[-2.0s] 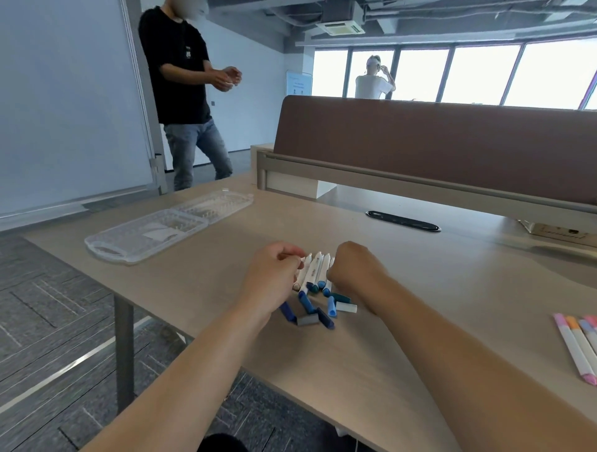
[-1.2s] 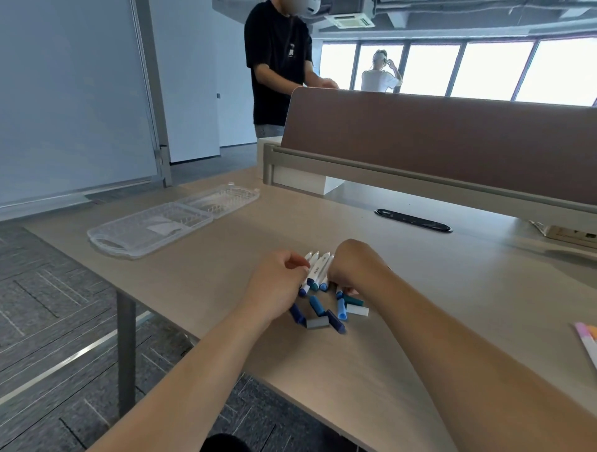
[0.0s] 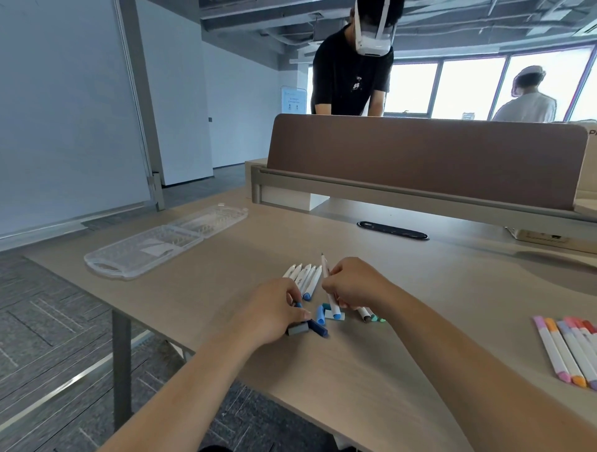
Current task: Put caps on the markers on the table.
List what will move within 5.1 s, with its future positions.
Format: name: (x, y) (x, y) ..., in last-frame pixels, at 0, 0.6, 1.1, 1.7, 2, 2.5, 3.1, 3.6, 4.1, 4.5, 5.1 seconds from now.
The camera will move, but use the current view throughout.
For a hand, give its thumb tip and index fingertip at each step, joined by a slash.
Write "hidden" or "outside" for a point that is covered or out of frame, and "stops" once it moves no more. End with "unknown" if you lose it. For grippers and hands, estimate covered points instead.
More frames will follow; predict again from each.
white marker with blue end: (330, 287) (323, 284) (315, 296) (318, 294) (323, 287) (349, 300) (354, 307) (358, 313) stops
white marker with light blue end: (312, 282) (312, 282) (312, 282) (312, 282) (312, 282) (312, 282) (312, 287) (333, 270) (339, 291) (328, 311) (336, 293)
blue marker cap: (298, 305) (287, 287) (286, 268) (292, 272) (296, 264) (336, 281) hidden hidden hidden hidden hidden
light blue marker cap: (321, 315) (321, 315) (321, 315) (321, 315) (321, 315) (321, 315) (321, 315) (315, 299) (309, 282) (292, 271) (309, 262)
left hand: (312, 308)/(303, 302) (286, 271)/(294, 265) (283, 268)/(284, 263) (283, 264)/(286, 258) (291, 271)/(289, 249) (293, 273)/(304, 269) (281, 273)/(289, 268) (322, 314)/(314, 312) (315, 289)/(311, 283) (293, 273)/(291, 267) (312, 269)/(308, 253)
right hand: (329, 287)/(331, 292) (321, 275)/(316, 280) (311, 292)/(305, 295) (310, 284)/(311, 300) (315, 275)/(319, 295) (350, 288)/(349, 290) (306, 285)/(308, 286) (338, 279)/(341, 282) (334, 283)/(338, 293) (323, 305)/(326, 308) (320, 279)/(324, 289)

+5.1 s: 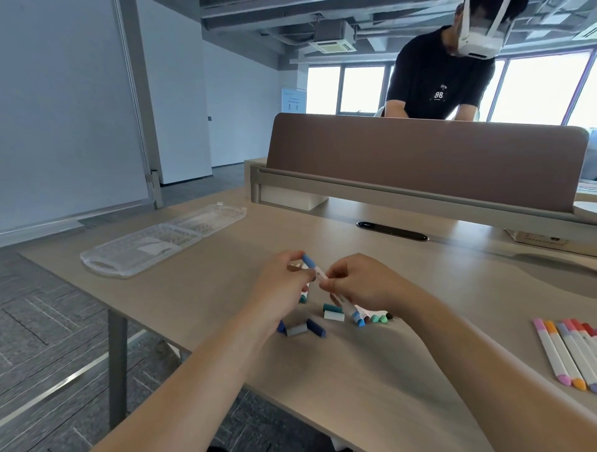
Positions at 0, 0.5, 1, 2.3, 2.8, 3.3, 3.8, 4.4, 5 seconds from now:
white marker with light blue end: (336, 294) (346, 301) (351, 310) stops
white marker with teal end: (306, 283) (306, 283) (306, 283) (347, 272) (338, 284) (336, 288) (332, 281) hidden hidden
light blue marker cap: (309, 262) (331, 279) hidden (335, 280) hidden hidden hidden hidden hidden
teal marker cap: (332, 308) (332, 308) (332, 308) (324, 281) (309, 262) (308, 266) (311, 258) hidden hidden
left hand: (311, 269)/(308, 253) (297, 266)/(306, 261) (288, 270)/(297, 267) (318, 285)/(319, 279) (300, 257)/(309, 255) (295, 260)/(304, 257) (287, 268)/(294, 249) (282, 274)/(292, 271) (294, 288)/(296, 286)
right hand: (319, 279)/(324, 290) (337, 292)/(346, 294) (315, 284)/(317, 287) (346, 278)/(351, 287) (334, 291)/(332, 288) (327, 284)/(327, 289) (322, 275)/(326, 278) (325, 282)/(321, 284) (309, 284)/(310, 289)

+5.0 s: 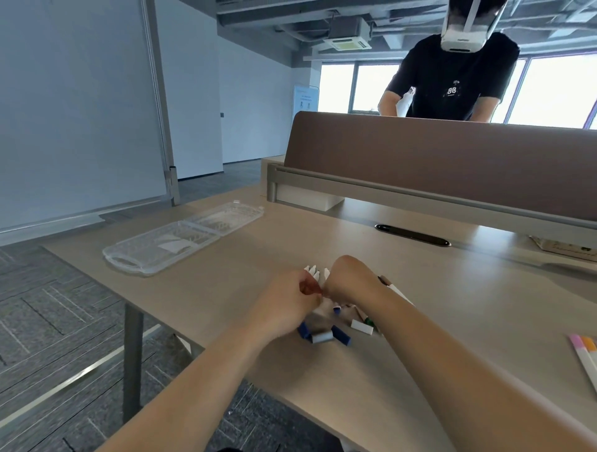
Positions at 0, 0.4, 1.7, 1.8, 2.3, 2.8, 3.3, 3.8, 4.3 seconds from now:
white marker with navy end: (332, 291) (366, 286) (345, 303) (342, 302) (345, 290) hidden hidden hidden hidden
white marker with royal blue end: (312, 292) (312, 292) (312, 292) (312, 292) (312, 292) (312, 292) (316, 293) (328, 289) (314, 316)
navy marker cap: (340, 336) (348, 337) (316, 276) (314, 274) (334, 266) hidden hidden hidden hidden
royal blue marker cap: (304, 331) (304, 331) (304, 331) (304, 331) (304, 331) (304, 331) (304, 324) (300, 309) (279, 273)
left hand: (320, 293)/(321, 291) (350, 339)/(349, 334) (313, 262)/(310, 267) (310, 258)/(308, 264) (298, 285)/(300, 281) (304, 315)/(299, 310) (307, 331)/(309, 316) (301, 308)/(301, 307) (276, 261)/(275, 260)
right hand: (333, 289)/(335, 294) (368, 293)/(379, 296) (335, 298)/(341, 309) (332, 293)/(339, 309) (344, 286)/(346, 293) (325, 287)/(323, 288) (315, 297)/(316, 299) (327, 293)/(332, 294) (307, 312)/(309, 314)

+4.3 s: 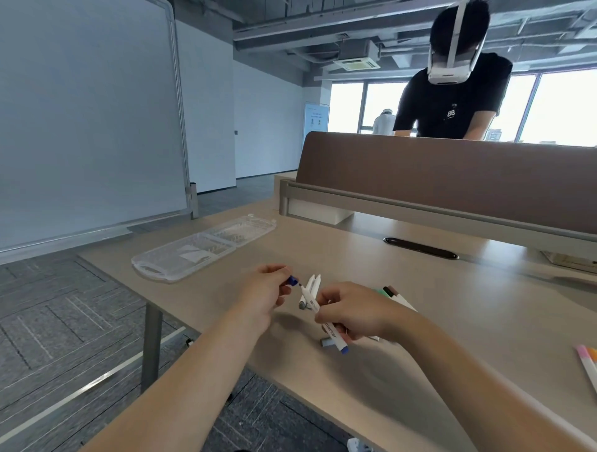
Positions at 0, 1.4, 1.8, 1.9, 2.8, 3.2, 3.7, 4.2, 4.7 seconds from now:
white marker with royal blue end: (324, 320) (343, 314) stops
white marker with light gray end: (315, 289) (315, 289) (320, 295) (327, 289) (391, 297) (366, 321) (359, 321) (338, 299) (331, 312)
royal blue marker cap: (292, 281) hidden hidden hidden hidden hidden (340, 289) stops
light gray marker cap: (369, 333) (369, 333) (369, 333) (369, 333) (358, 303) (325, 283) (334, 294) (323, 275) hidden
left hand: (289, 269)/(288, 269) (292, 285)/(299, 285) (296, 289)/(301, 289) (302, 289)/(307, 289) (369, 305)/(366, 308) (320, 274)/(319, 273) (329, 283)/(326, 281) (311, 278)/(306, 257) (297, 291)/(293, 297)
right hand: (318, 316)/(319, 317) (323, 291)/(323, 294) (315, 297)/(318, 304) (325, 293)/(328, 306) (386, 302)/(392, 309) (360, 321)/(365, 326) (346, 312)/(355, 325) (330, 302)/(339, 304) (328, 303)/(330, 299)

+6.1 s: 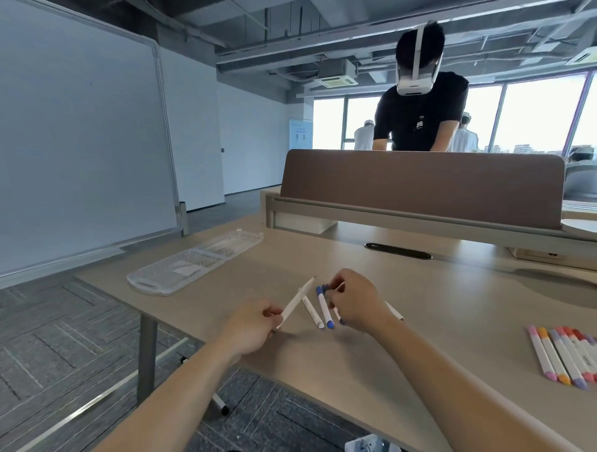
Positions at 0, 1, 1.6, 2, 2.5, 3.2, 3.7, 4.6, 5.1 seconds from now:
white marker with gray end: (295, 303) (303, 304) (306, 307) (308, 308) (307, 308) (310, 309) (307, 312) (310, 310) (310, 306)
gray marker cap: (328, 288) (335, 289) (335, 287) (334, 290) (334, 287) (333, 292) (323, 290) (310, 291) (310, 291)
left hand: (278, 315)/(284, 317) (285, 318)/(288, 319) (288, 320)/(291, 320) (290, 319)/(292, 321) (290, 316)/(294, 321) (293, 315)/(297, 322) (297, 316)/(300, 328) (308, 298)/(311, 308) (268, 275)/(270, 279)
right hand: (332, 289)/(329, 292) (343, 292)/(344, 292) (344, 279)/(346, 278) (338, 284)/(341, 286) (342, 282)/(342, 282) (338, 288)/(341, 289) (331, 287)/(332, 286) (330, 289)/(324, 291) (290, 273)/(285, 276)

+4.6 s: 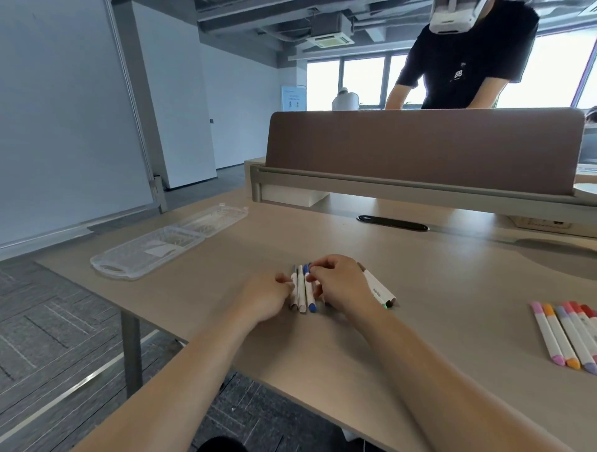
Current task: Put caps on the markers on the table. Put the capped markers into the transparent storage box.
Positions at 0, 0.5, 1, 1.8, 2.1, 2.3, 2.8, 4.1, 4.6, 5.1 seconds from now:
transparent storage box: (173, 240) (173, 240) (173, 240) (186, 249) (186, 252) (196, 247) (318, 250) outside outside outside
left hand: (289, 280)/(293, 289) (243, 255)/(247, 259) (177, 241)/(183, 245) (174, 261)/(175, 262) (153, 266)/(163, 266) (158, 256)/(166, 261) (284, 269)/(282, 277) outside outside outside
right hand: (314, 269)/(307, 271) (269, 252)/(263, 255) (209, 251)/(208, 258) (213, 251)/(203, 251) (225, 248)/(220, 248) (226, 243)/(227, 244) (371, 268)/(368, 274) outside outside outside

